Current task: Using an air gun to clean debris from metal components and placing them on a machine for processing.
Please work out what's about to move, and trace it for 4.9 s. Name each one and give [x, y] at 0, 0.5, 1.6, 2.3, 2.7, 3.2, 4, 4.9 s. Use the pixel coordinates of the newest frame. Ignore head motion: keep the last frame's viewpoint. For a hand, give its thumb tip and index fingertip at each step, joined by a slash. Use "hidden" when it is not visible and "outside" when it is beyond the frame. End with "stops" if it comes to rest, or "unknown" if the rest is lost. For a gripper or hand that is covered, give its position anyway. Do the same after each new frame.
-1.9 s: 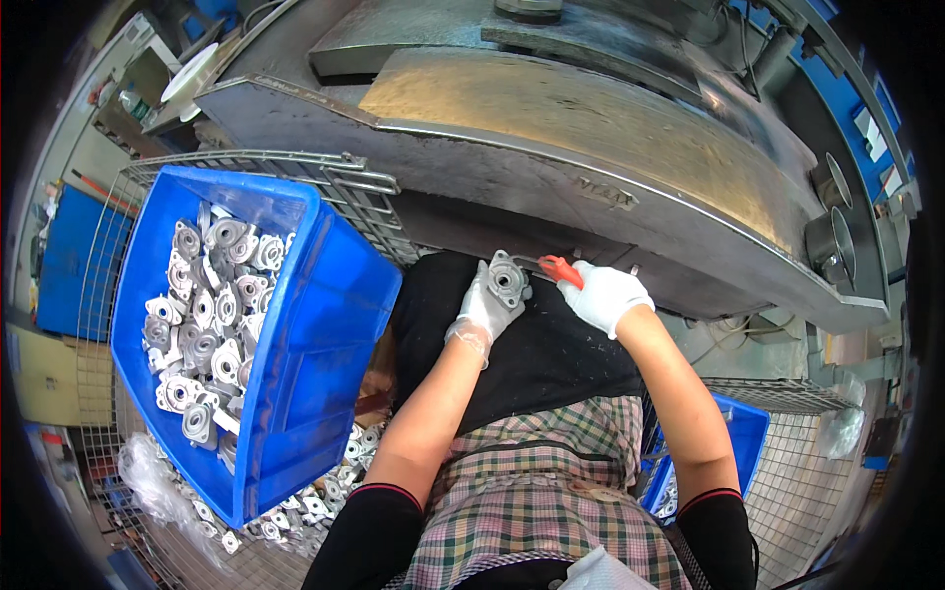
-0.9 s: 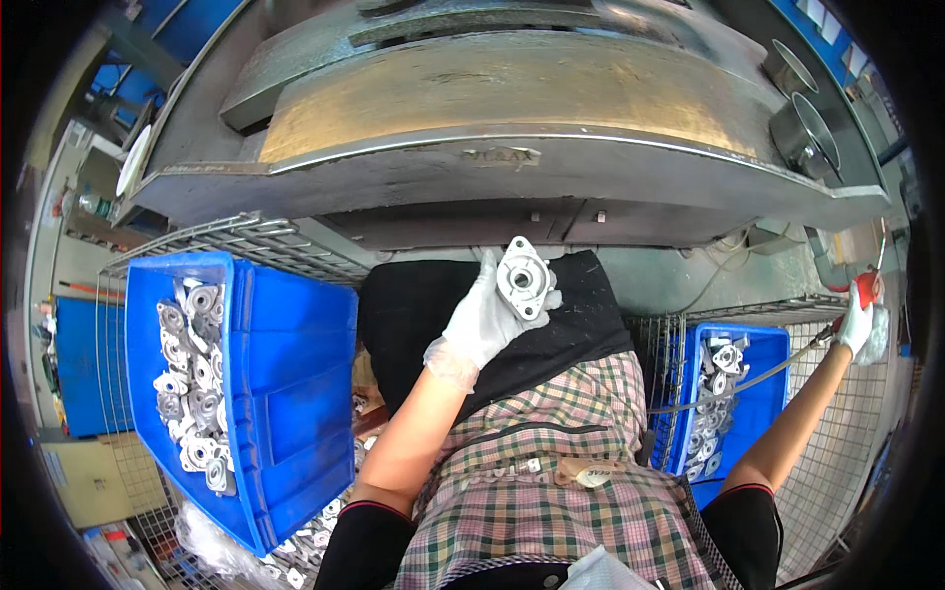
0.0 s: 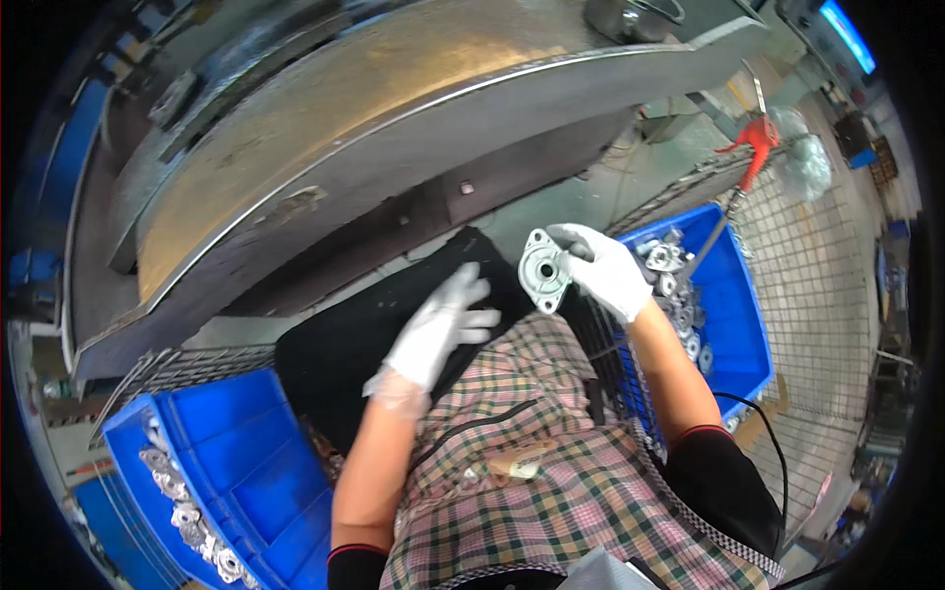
silver metal flange casting: [173, 97] [173, 97] [225, 50] [255, 92] [341, 106] [301, 133] [293, 130] [305, 130]
silver metal flange casting: hidden hidden hidden hidden hidden [86, 300] [184, 91] [177, 98]
left hand: [450, 276]/[468, 271] [224, 376]/[241, 350] [284, 550]/[279, 528] [272, 521]/[252, 493] [257, 517]/[243, 504] [101, 309]/[84, 277] [180, 99]/[181, 89] [247, 177]/[240, 149]
right hand: [561, 259]/[551, 231] [629, 202]/[627, 190] [241, 30]/[235, 19] [286, 62]/[281, 56] [393, 83]/[376, 72] [354, 132]/[338, 123] [337, 137]/[329, 128] [345, 132]/[336, 119]

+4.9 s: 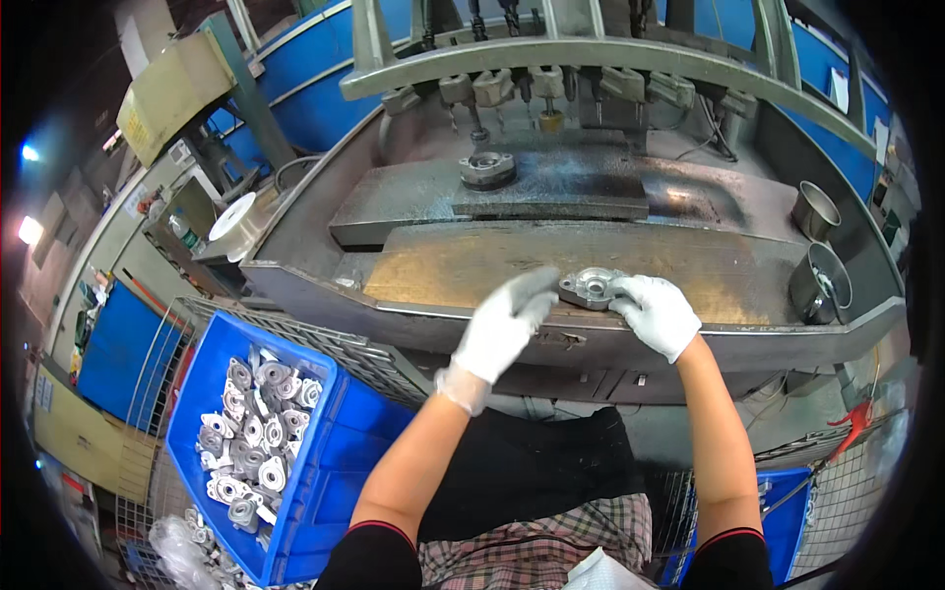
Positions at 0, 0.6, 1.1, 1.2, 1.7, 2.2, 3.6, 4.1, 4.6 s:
red air gun: [856, 419] [856, 419] [862, 411] [864, 413] [873, 388] [586, 442] [571, 430] [563, 435] [551, 409]
silver metal flange casting: [594, 288] [548, 359] [520, 416] [516, 414] [503, 408] stops
left hand: [547, 296]/[545, 267] [542, 374]/[547, 335] [502, 405]/[512, 396] [497, 396]/[511, 394] [478, 391]/[495, 390] [482, 389]/[499, 390] [480, 390]/[498, 391] [483, 391]/[501, 392] [484, 404]/[503, 388]
right hand: [616, 308]/[615, 293] [575, 394]/[577, 371] [858, 409]/[874, 401] [860, 428]/[873, 430] [869, 406]/[867, 400] [588, 455]/[597, 459] [571, 440]/[585, 449] [564, 447]/[578, 454] [551, 420]/[564, 426]

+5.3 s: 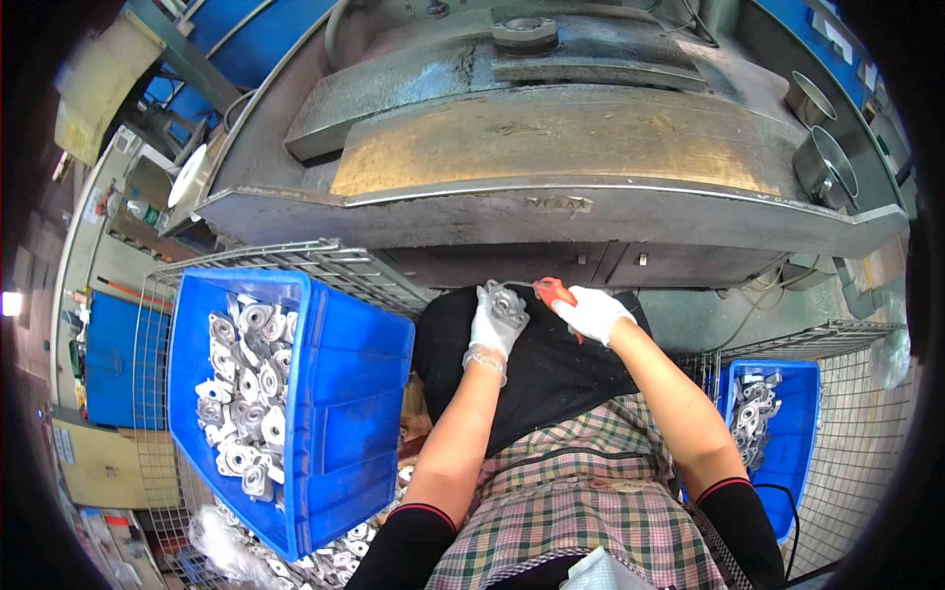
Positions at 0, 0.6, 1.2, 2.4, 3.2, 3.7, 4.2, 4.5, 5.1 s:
red air gun: [552, 292] [564, 290] [563, 292] [589, 321] [875, 323] [868, 335] stops
silver metal flange casting: [505, 304] [513, 301] [517, 301] [517, 299] [516, 106] [529, 72] [537, 124] stops
thin dark-handled brush: [842, 186] [842, 186] [842, 186] [842, 186] [842, 186] [858, 203] [864, 194] [869, 174] [854, 175]
left hand: [503, 297]/[520, 285] [487, 284]/[511, 276] [492, 284]/[516, 272] [488, 282]/[512, 279] [535, 122]/[512, 89] [545, 91]/[523, 50] [552, 144]/[534, 104] [550, 146]/[533, 106] [561, 144]/[537, 108]
right hand: [562, 303]/[576, 312] [566, 301]/[580, 313] [565, 304]/[576, 309] [594, 335]/[609, 335] [864, 327]/[871, 329] [845, 218]/[857, 202] [866, 194]/[866, 199] [876, 183]/[878, 183] [869, 194]/[869, 190]

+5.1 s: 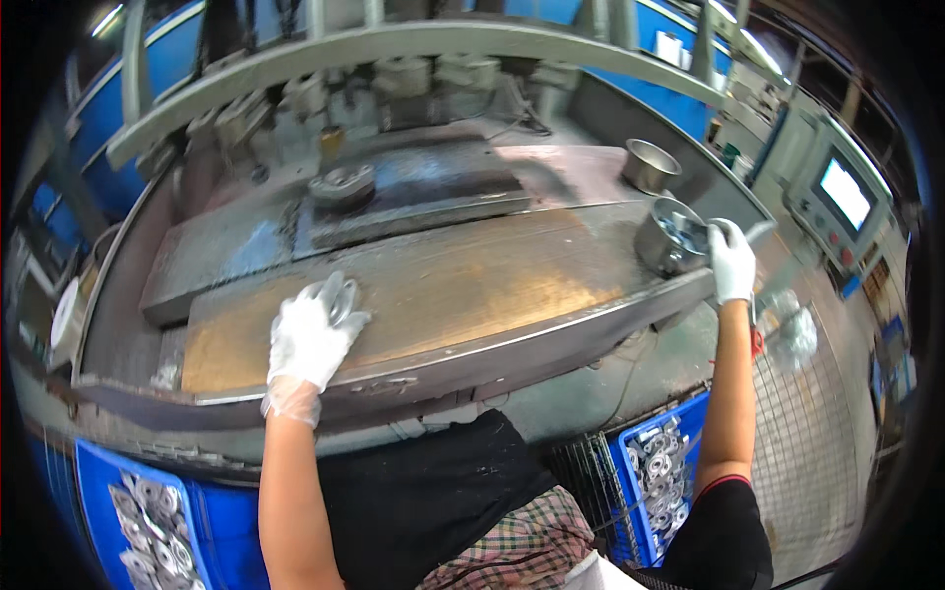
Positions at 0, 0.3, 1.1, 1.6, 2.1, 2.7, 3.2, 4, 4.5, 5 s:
silver metal flange casting: [341, 299] [344, 301] [355, 297] [355, 295] [357, 296] [366, 290] [357, 301] [325, 271] [350, 289] [345, 299]
thin dark-handled brush: [697, 224] [582, 140] [492, 111] [432, 146] [394, 173] [353, 183] [282, 206] [686, 248] [694, 255] [694, 255]
left hand: [368, 316]/[340, 278] [367, 318]/[338, 281] [371, 316]/[345, 280] [373, 315]/[348, 280] [374, 315]/[349, 287] [377, 308]/[352, 283] [373, 307]/[349, 291] [349, 288]/[322, 243] [367, 305]/[351, 262] [367, 314]/[343, 274]
right hand: [717, 229]/[717, 223] [624, 146]/[617, 139] [503, 112]/[504, 109] [463, 148]/[469, 145] [421, 165]/[432, 164] [360, 183]/[373, 191] [295, 207]/[309, 198] [703, 263]/[705, 245] [767, 293]/[767, 281] [746, 345]/[739, 345]

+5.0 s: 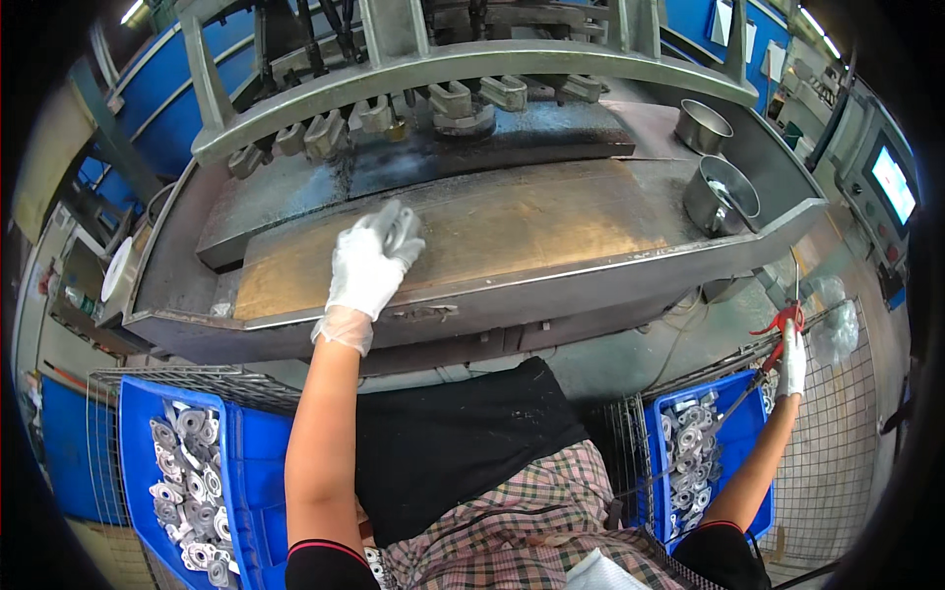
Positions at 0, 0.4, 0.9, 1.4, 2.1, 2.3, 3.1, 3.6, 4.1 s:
red air gun: [789, 320] [792, 297] [503, 423] [470, 424] [465, 429] [471, 427] [456, 431] [446, 418] [443, 400]
silver metal flange casting: [396, 229] [448, 375] [448, 393] stops
left hand: [416, 243]/[395, 206] [411, 358]/[451, 347] [420, 385]/[445, 376] stops
right hand: [790, 324]/[784, 323] [794, 310]/[788, 305] [523, 431]/[527, 407] [491, 431]/[503, 412] [495, 431]/[507, 413] [501, 429]/[513, 412] [491, 431]/[501, 412] [482, 417]/[495, 400] [477, 397]/[492, 383]

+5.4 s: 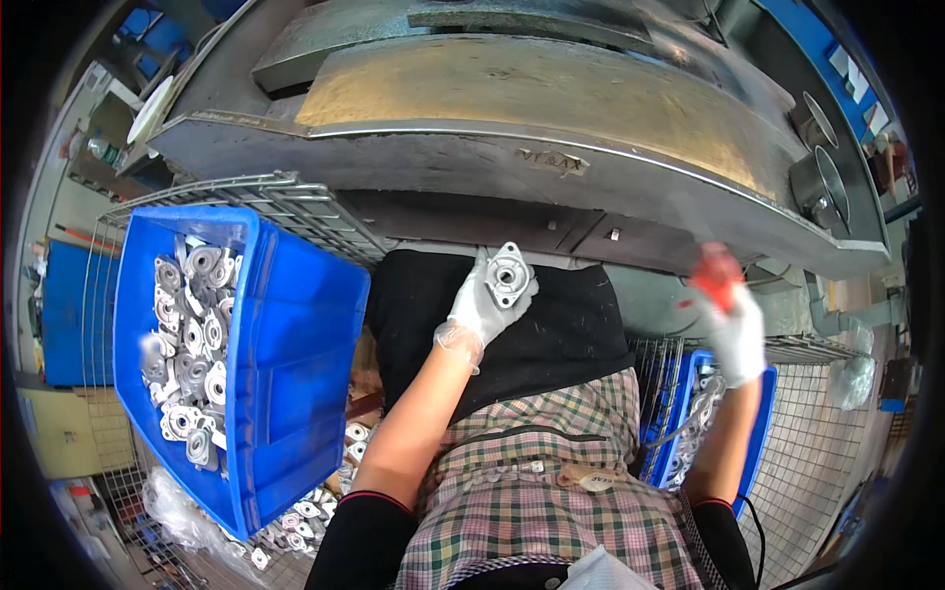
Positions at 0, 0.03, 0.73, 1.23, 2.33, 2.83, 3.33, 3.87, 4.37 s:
red air gun: [715, 274] [752, 277] [839, 330] stops
silver metal flange casting: [506, 276] [511, 275] [635, 336] [709, 365] hidden hidden hidden hidden hidden
silver metal flange casting: [589, 0] [589, 0] [589, 0] [589, 0] [589, 0] outside [658, 60] [673, 97] [675, 95]
silver metal flange casting: hidden hidden hidden hidden [196, 428] [180, 257] outside outside outside
left hand: [479, 255]/[517, 254] [478, 253]/[519, 251] [634, 325]/[641, 307] [503, 293]/[497, 272] [192, 434]/[189, 415] [148, 257]/[163, 225] outside outside outside
right hand: [697, 295]/[704, 270] [731, 293]/[739, 266] [677, 348]/[687, 306] [704, 366]/[711, 363] [516, 4]/outside outside [674, 114]/[675, 103] [682, 148]/[687, 131] [681, 144]/[686, 131]

